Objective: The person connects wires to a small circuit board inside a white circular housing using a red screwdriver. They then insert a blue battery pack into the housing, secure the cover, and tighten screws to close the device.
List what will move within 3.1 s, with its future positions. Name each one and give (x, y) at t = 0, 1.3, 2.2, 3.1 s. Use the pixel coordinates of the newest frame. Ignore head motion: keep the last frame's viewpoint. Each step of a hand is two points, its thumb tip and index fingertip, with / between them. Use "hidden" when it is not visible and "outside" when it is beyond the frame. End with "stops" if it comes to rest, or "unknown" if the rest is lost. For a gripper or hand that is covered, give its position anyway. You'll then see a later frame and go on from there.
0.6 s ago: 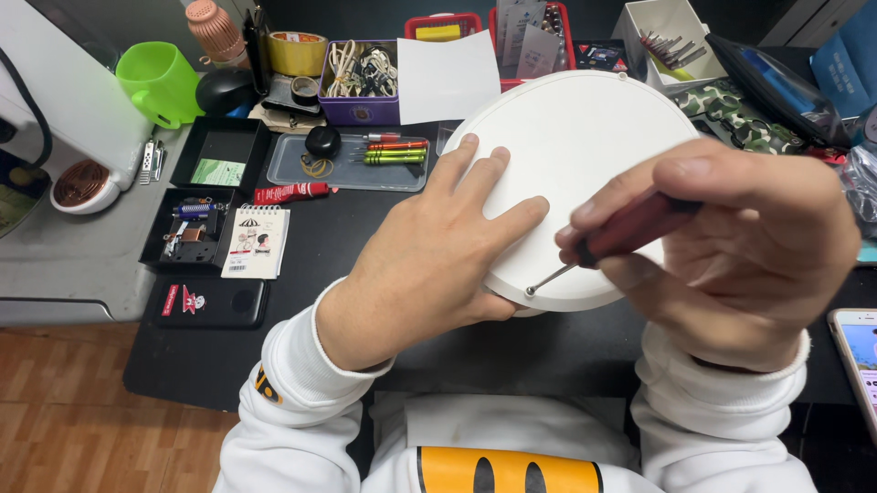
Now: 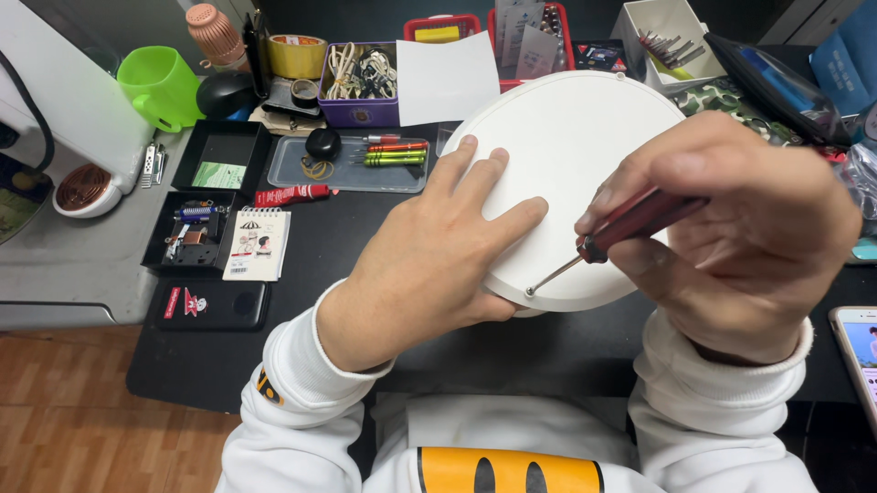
red-handled screwdriver: (628, 227) (641, 268) (637, 271) (626, 275)
right hand: (618, 241)/(671, 162) (673, 267)/(684, 202) (638, 276)/(699, 212) (628, 286)/(686, 241)

